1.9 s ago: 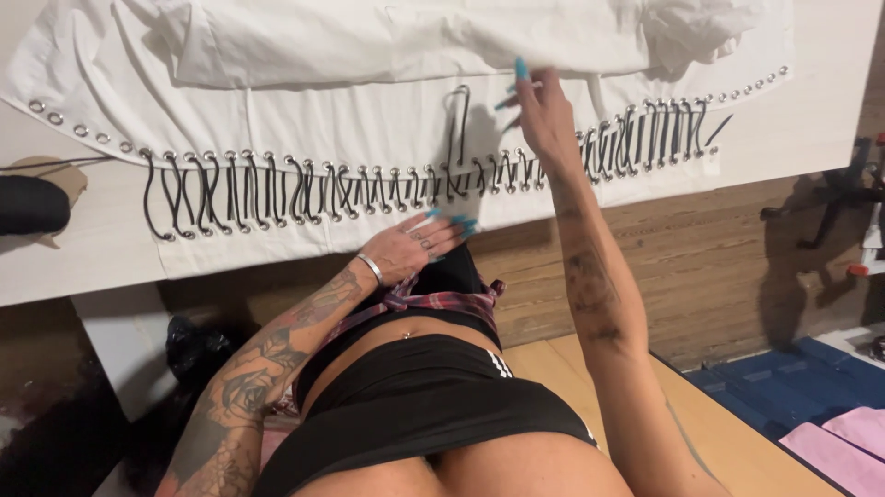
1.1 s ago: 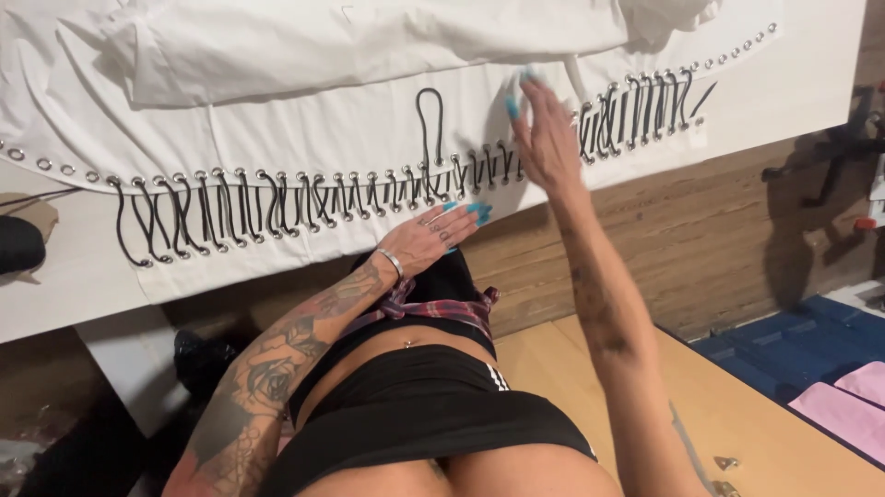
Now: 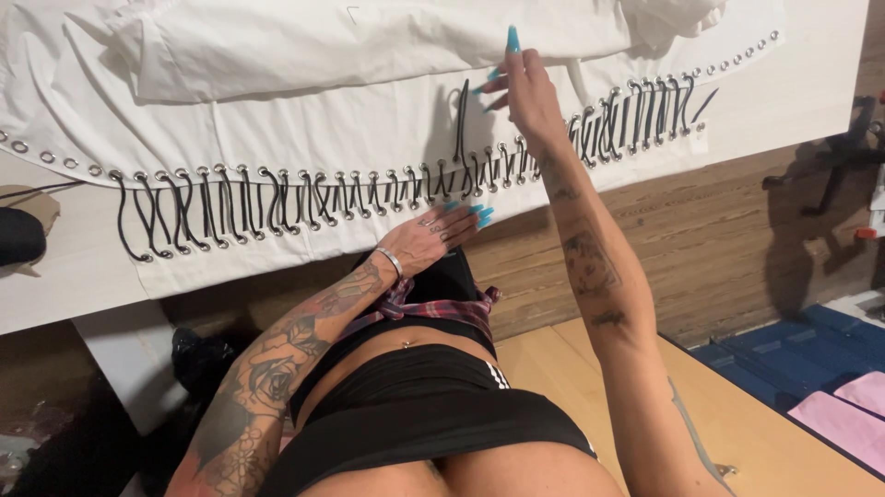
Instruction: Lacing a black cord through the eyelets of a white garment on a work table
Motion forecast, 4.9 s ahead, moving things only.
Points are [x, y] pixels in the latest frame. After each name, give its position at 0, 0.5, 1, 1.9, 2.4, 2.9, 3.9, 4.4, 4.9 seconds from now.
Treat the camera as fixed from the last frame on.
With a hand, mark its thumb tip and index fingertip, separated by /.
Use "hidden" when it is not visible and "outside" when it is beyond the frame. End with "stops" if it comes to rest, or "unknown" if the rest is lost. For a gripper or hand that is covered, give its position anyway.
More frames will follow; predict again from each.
black cord: [422, 179] [432, 183] [428, 186] [433, 184] [436, 182] [435, 182] [441, 186] [455, 176] [464, 176]
left hand: [449, 245]/[479, 226] [473, 238]/[496, 224] [471, 238]/[496, 225] [462, 239]/[494, 226] [465, 245]/[491, 227] [458, 256]/[484, 230] [466, 253]/[496, 229] [545, 234]/[558, 219] [538, 236]/[551, 224]
right hand: [518, 44]/[497, 72] [516, 144]/[510, 156] [529, 119]/[522, 136] [566, 89]/[552, 106] [544, 137]/[529, 145] [578, 87]/[572, 101] [596, 69]/[576, 87] [581, 135]/[571, 149] [608, 86]/[591, 99]

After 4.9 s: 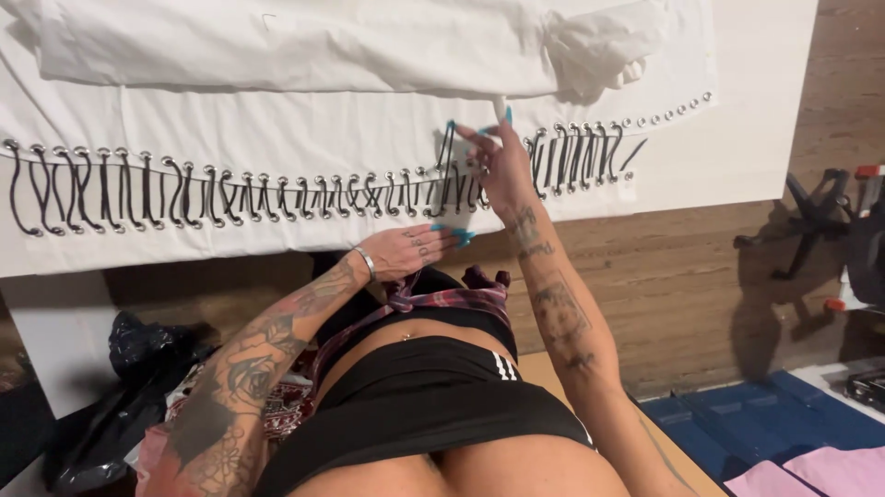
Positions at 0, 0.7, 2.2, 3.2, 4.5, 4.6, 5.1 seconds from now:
left hand: [431, 264]/[450, 253] [460, 253]/[483, 238] [452, 260]/[469, 244] [464, 253]/[494, 241] [489, 268]/[511, 241] [489, 265]/[506, 240] [523, 261]/[528, 244]
right hand: [504, 123]/[489, 134] [488, 159]/[487, 164] [542, 100]/[525, 99] [559, 99]/[546, 109] [595, 65]/[588, 71] [583, 82]/[583, 86] [571, 134]/[565, 141]

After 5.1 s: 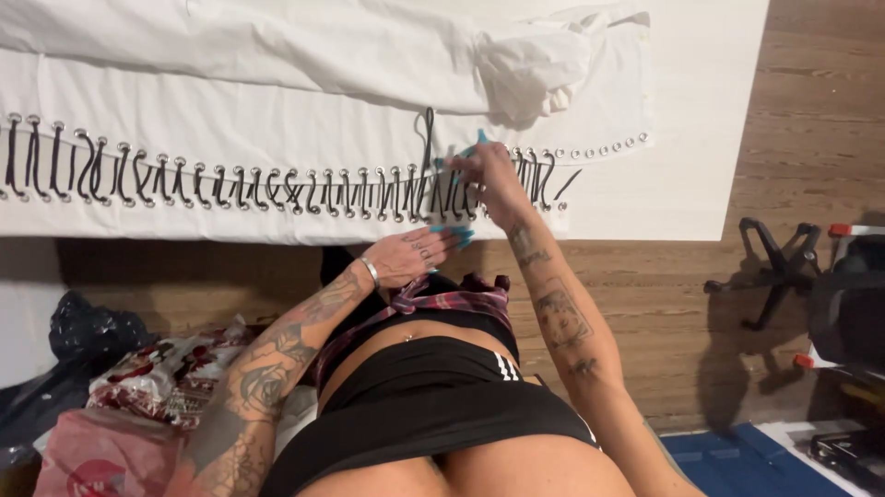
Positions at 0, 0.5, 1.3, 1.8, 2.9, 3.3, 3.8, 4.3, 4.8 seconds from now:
left hand: [436, 271]/[446, 255] [429, 262]/[453, 251] [449, 254]/[472, 241] [442, 254]/[472, 238] [446, 261]/[474, 242] [451, 265]/[474, 242] [450, 265]/[474, 241] [451, 263]/[474, 241] [498, 267]/[513, 244]
right hand: [474, 145]/[471, 152] [516, 65]/[507, 73] [494, 150]/[490, 160] [522, 58]/[520, 65] [550, 77]/[538, 87] [535, 97]/[539, 103] [531, 138]/[526, 138] [599, 48]/[597, 52] [543, 150]/[549, 144]

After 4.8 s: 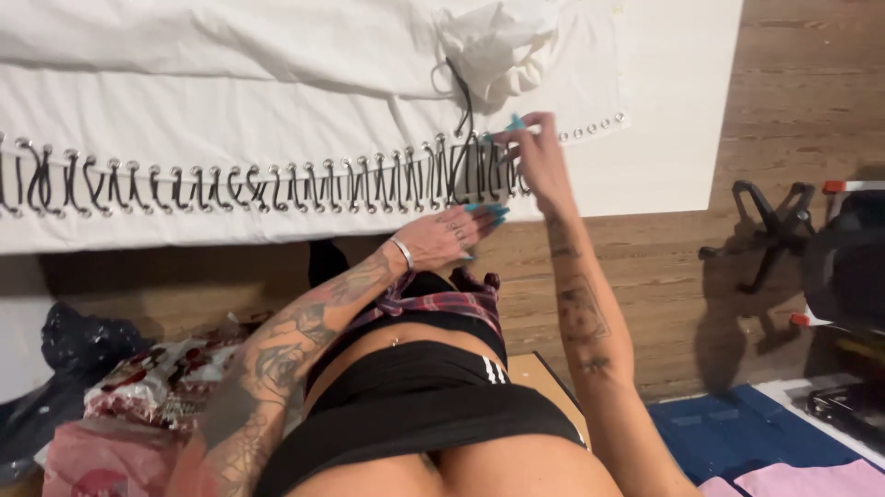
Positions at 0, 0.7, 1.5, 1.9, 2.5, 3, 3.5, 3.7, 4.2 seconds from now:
right hand: [511, 130]/[519, 123] [570, 73]/[554, 72] [535, 128]/[530, 137] [567, 78]/[555, 75] [615, 56]/[604, 55] [597, 66]/[603, 53] [546, 137]/[548, 135] [551, 117]/[544, 120] [511, 143]/[530, 134]

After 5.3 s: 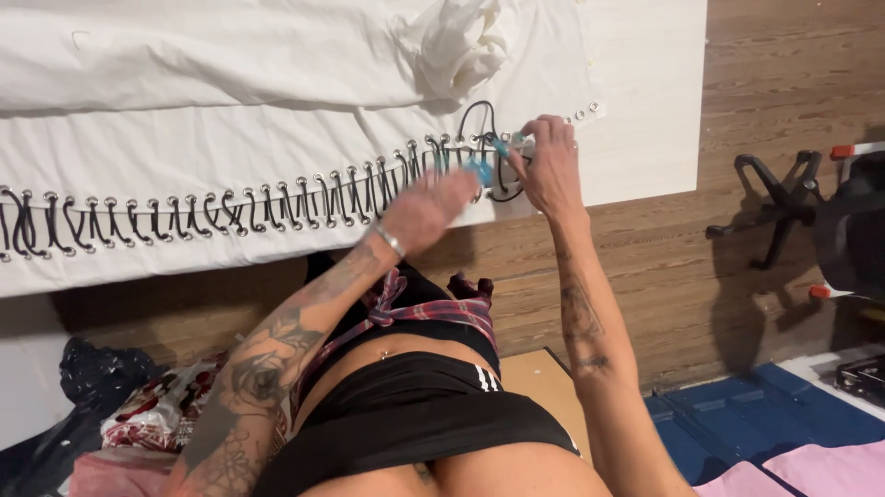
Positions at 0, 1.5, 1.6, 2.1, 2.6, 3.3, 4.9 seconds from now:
white garment with eyelets: [246, 121] [259, 113] [258, 111] [271, 110] [271, 110] [271, 110] [226, 127]
left hand: [463, 209]/[484, 178] [476, 127]/[495, 120] [473, 120]/[507, 118] [455, 102]/[506, 109] [453, 116]/[497, 113] [441, 114]/[496, 101] [352, 155]/[359, 116]
right hand: [503, 145]/[527, 133] [512, 171]/[525, 170] [515, 175]/[526, 172] [547, 224]/[555, 231] [494, 162]/[519, 147] [538, 178]/[549, 185] [409, 235]/[424, 185]

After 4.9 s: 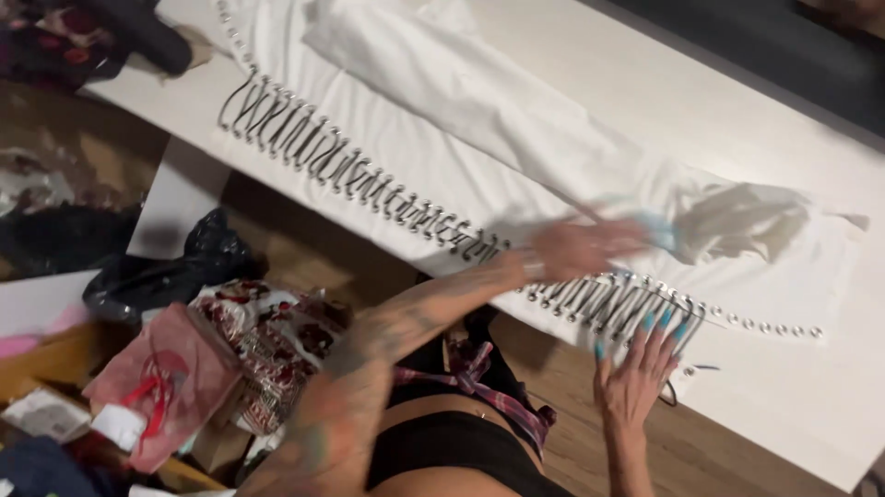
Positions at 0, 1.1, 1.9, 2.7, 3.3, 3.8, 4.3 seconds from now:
black cord: [449, 232] [449, 232] [449, 232] [449, 232] [449, 232] [449, 232] [474, 249]
white garment with eyelets: [498, 168] [480, 162] [480, 162] [480, 162] [512, 192] [546, 206] [546, 206]
left hand: [616, 268]/[645, 247] [178, 172]/[151, 149] [149, 143]/[117, 124] [582, 389]/[620, 376] [599, 379]/[640, 392] [610, 383]/[649, 394] [619, 388]/[649, 387]
right hand: [602, 349]/[645, 322] [599, 334]/[653, 339] [639, 417]/[674, 423] [755, 337]/[776, 311] [729, 292]/[730, 258] [767, 320]/[780, 300] [706, 386]/[726, 368]

